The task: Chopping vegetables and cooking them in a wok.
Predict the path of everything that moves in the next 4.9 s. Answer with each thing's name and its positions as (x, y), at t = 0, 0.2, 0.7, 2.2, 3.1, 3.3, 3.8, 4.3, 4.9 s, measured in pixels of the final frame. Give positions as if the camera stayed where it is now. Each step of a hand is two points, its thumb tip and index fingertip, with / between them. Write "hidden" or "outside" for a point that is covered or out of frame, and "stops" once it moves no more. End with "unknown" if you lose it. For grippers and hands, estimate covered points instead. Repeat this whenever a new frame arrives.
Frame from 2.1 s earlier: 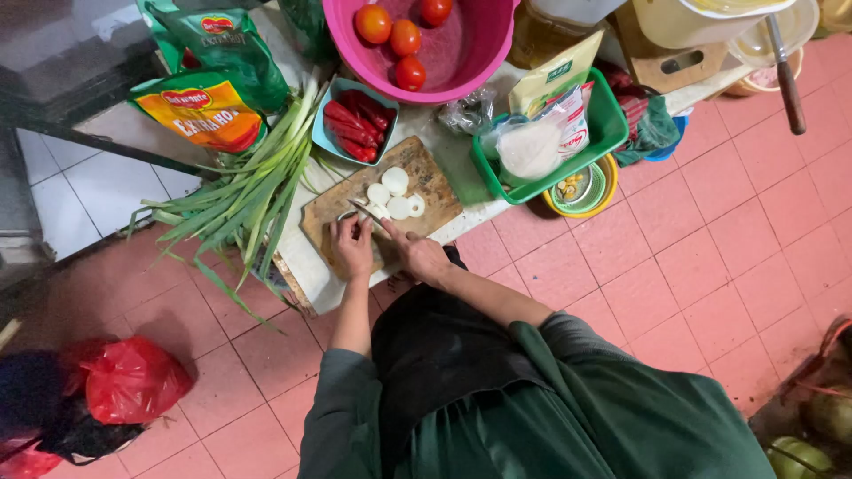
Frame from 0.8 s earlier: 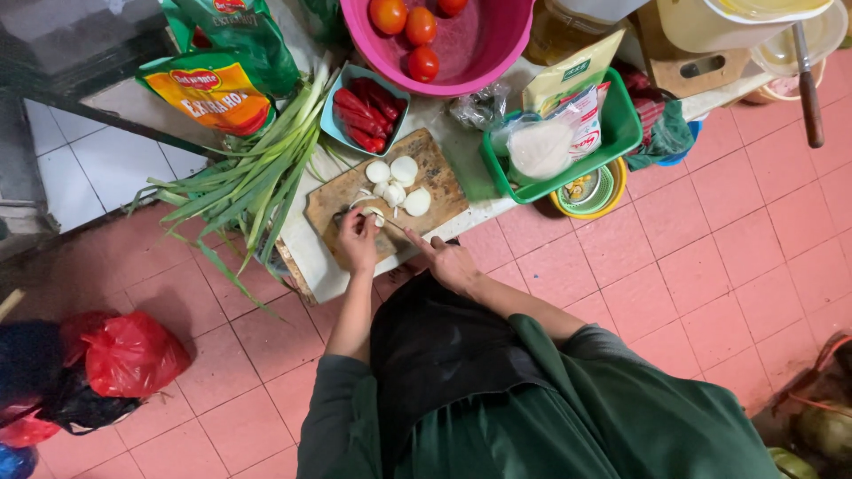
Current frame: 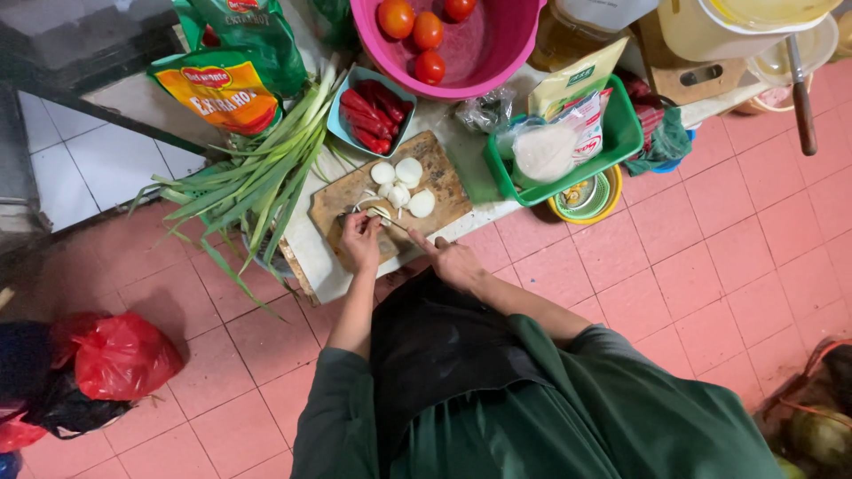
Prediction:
red-handled kitchen knife: (399, 228) (395, 224) (399, 227) (439, 195) (432, 179) (427, 185) (367, 222) (397, 217) (398, 220)
red tomato: (459, 7) (459, 7) (459, 7) (459, 7) (448, 21) (457, 38) (324, 95) (314, 252) (360, 213)
sliced white onion: (393, 196) (394, 196) (394, 194) (406, 189) stops
left hand: (377, 217)/(368, 211) (378, 216)/(368, 211) (372, 216)/(367, 213) (415, 83)/(387, 49) (447, 27)/outside (453, 52)/(471, 17) (342, 111)/(301, 76) (320, 254)/(297, 239) (368, 215)/(348, 200)
right hand: (439, 259)/(411, 227) (430, 249)/(402, 220) (437, 259)/(409, 224) (456, 225)/(444, 190) (453, 207)/(436, 176) (441, 216)/(429, 177) (391, 253)/(373, 216) (404, 250)/(404, 214) (418, 254)/(405, 219)

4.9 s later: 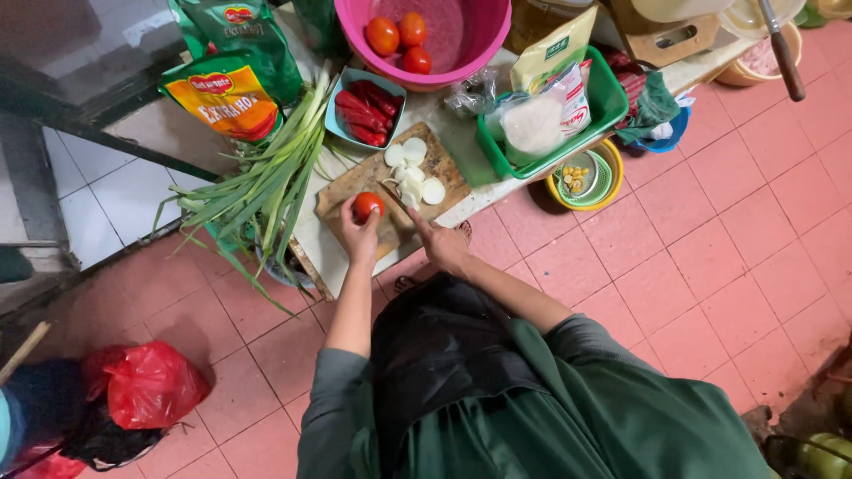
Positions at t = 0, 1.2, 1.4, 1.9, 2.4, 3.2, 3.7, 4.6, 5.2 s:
red-handled kitchen knife: (403, 206) (389, 216) (400, 213) (395, 191) (398, 223) (393, 217) (408, 217) (398, 215) (401, 220)
left hand: (375, 207)/(355, 195) (374, 205)/(356, 197) (370, 208)/(355, 195) (386, 220)/(377, 197) (372, 214)/(362, 210) (383, 221)/(386, 195) (387, 224)/(363, 198) (386, 214)/(365, 206) (383, 217)/(366, 212)
right hand: (426, 238)/(411, 204) (419, 246)/(397, 213) (422, 241)/(408, 211) (420, 218)/(406, 187) (433, 249)/(403, 219) (423, 232)/(392, 213) (444, 247)/(417, 215) (428, 243)/(403, 212) (435, 246)/(407, 214)

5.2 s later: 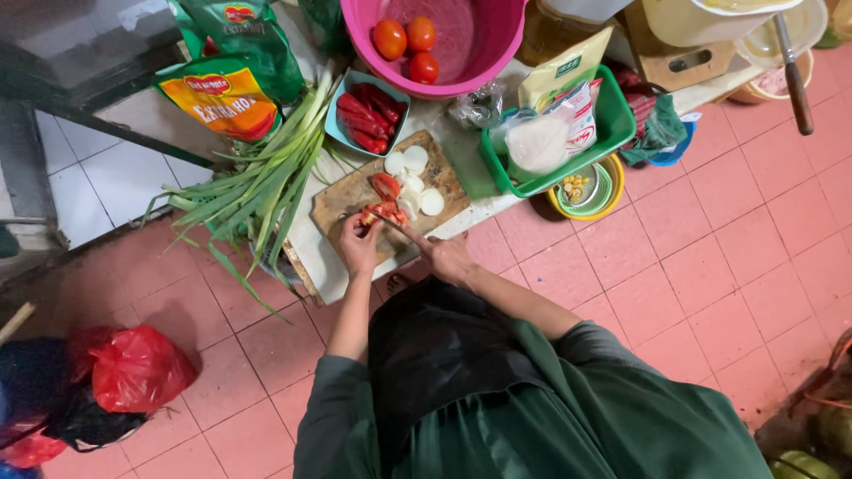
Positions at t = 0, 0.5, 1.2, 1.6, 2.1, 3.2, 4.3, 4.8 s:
red-handled kitchen knife: (398, 228) (402, 224) (396, 231) (392, 215) (391, 253) (372, 219) (382, 218) (397, 224)
left hand: (380, 222)/(363, 215) (379, 221)/(361, 217) (373, 220)/(359, 219) (373, 218)/(364, 212) (381, 194)/(389, 181) (355, 218)/(345, 218) (374, 230)/(356, 211) (380, 227)/(363, 213)
right hand: (431, 257)/(405, 223) (428, 251)/(410, 223) (430, 265)/(405, 228) (412, 237)/(398, 210) (410, 274)/(394, 246) (394, 241)/(374, 213) (410, 247)/(389, 214) (423, 251)/(406, 222)

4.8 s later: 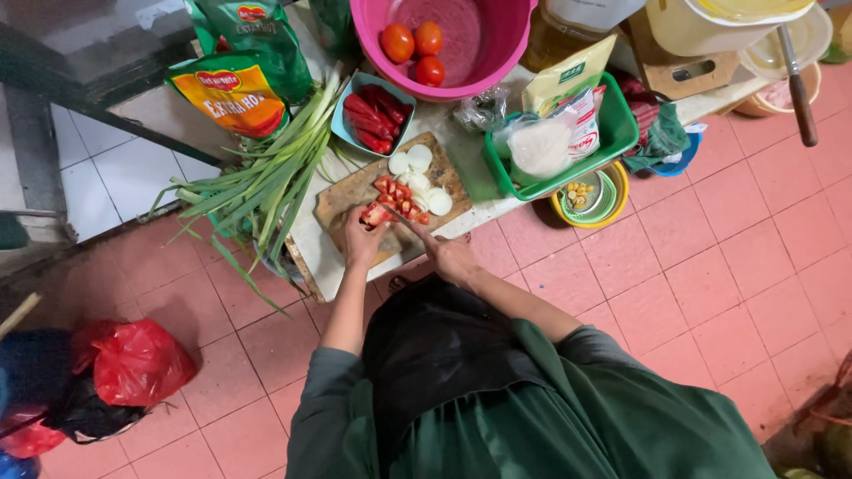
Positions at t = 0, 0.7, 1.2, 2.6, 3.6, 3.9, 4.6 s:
red-handled kitchen knife: (405, 220) (404, 224) (396, 228) (395, 224) (474, 214) (547, 261) outside
wooden cutting board: (393, 200) (393, 200) (393, 200) (393, 200) (409, 226) (471, 261) (767, 407)
red tomato: (385, 208) (388, 207) (390, 207) (395, 202) (414, 234) (478, 267) (773, 415)
sliced white onion: (419, 180) (419, 180) (419, 180) (419, 180) (440, 206) (515, 246) (805, 438)
left hand: (388, 222)/(372, 208) (386, 222)/(367, 210) (383, 223)/(367, 216) (380, 224)/(370, 217) (363, 247)/(349, 240) (405, 264)/(409, 269) (713, 334)/(703, 344)
right hand: (430, 248)/(415, 218) (430, 250)/(413, 221) (421, 256)/(402, 222) (420, 256)/(400, 221) (475, 234)/(481, 214) (542, 283)/(551, 265) outside

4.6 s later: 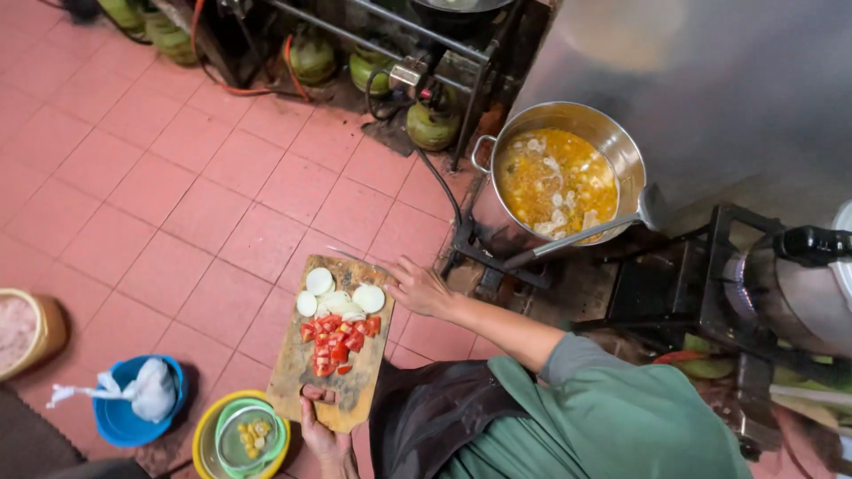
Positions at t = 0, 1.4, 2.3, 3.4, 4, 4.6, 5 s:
red-handled kitchen knife: (373, 265) outside (409, 87) outside outside outside outside
wooden cutting board: (333, 341) outside (397, 130) outside outside outside outside
red tomato: (337, 341) (449, 12) (457, 1) stops
sliced white onion: (337, 297) outside stops
left hand: (300, 397)/(316, 398) outside (377, 124)/(380, 130) outside outside outside (410, 334)/(416, 325)
right hand: (387, 289)/(377, 261) (457, 1)/outside (405, 175)/(423, 172) outside outside outside outside

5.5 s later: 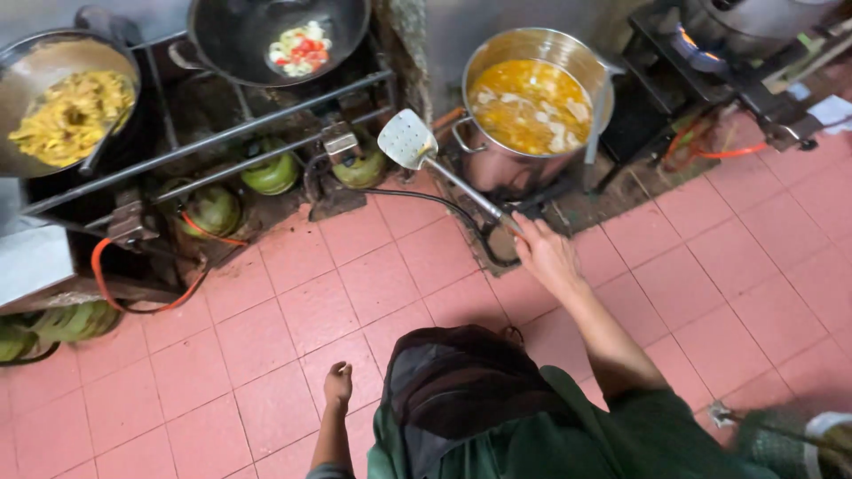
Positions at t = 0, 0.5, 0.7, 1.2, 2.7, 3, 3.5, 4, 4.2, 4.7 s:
long metal spatula with wooden handle: (458, 184) (316, 14) (313, 9) (280, 5) outside outside outside (248, 7) (248, 24) outside
left hand: (351, 360)/(346, 358) (315, 358)/(316, 361) (291, 341)/(294, 343) (253, 293)/(252, 299) (222, 268)/(220, 273) (237, 263)/(235, 269) (266, 251)/(265, 259) (269, 246)/(266, 252) (249, 243)/(248, 249) (252, 239)/(249, 246)
right hand: (518, 241)/(517, 213) (373, 18)/(365, 12) (353, 5)/(355, 4) (330, 14)/(336, 20) outside/(346, 1) outside outside (319, 27)/(310, 27) (322, 47)/(313, 46) (288, 36)/(289, 35)

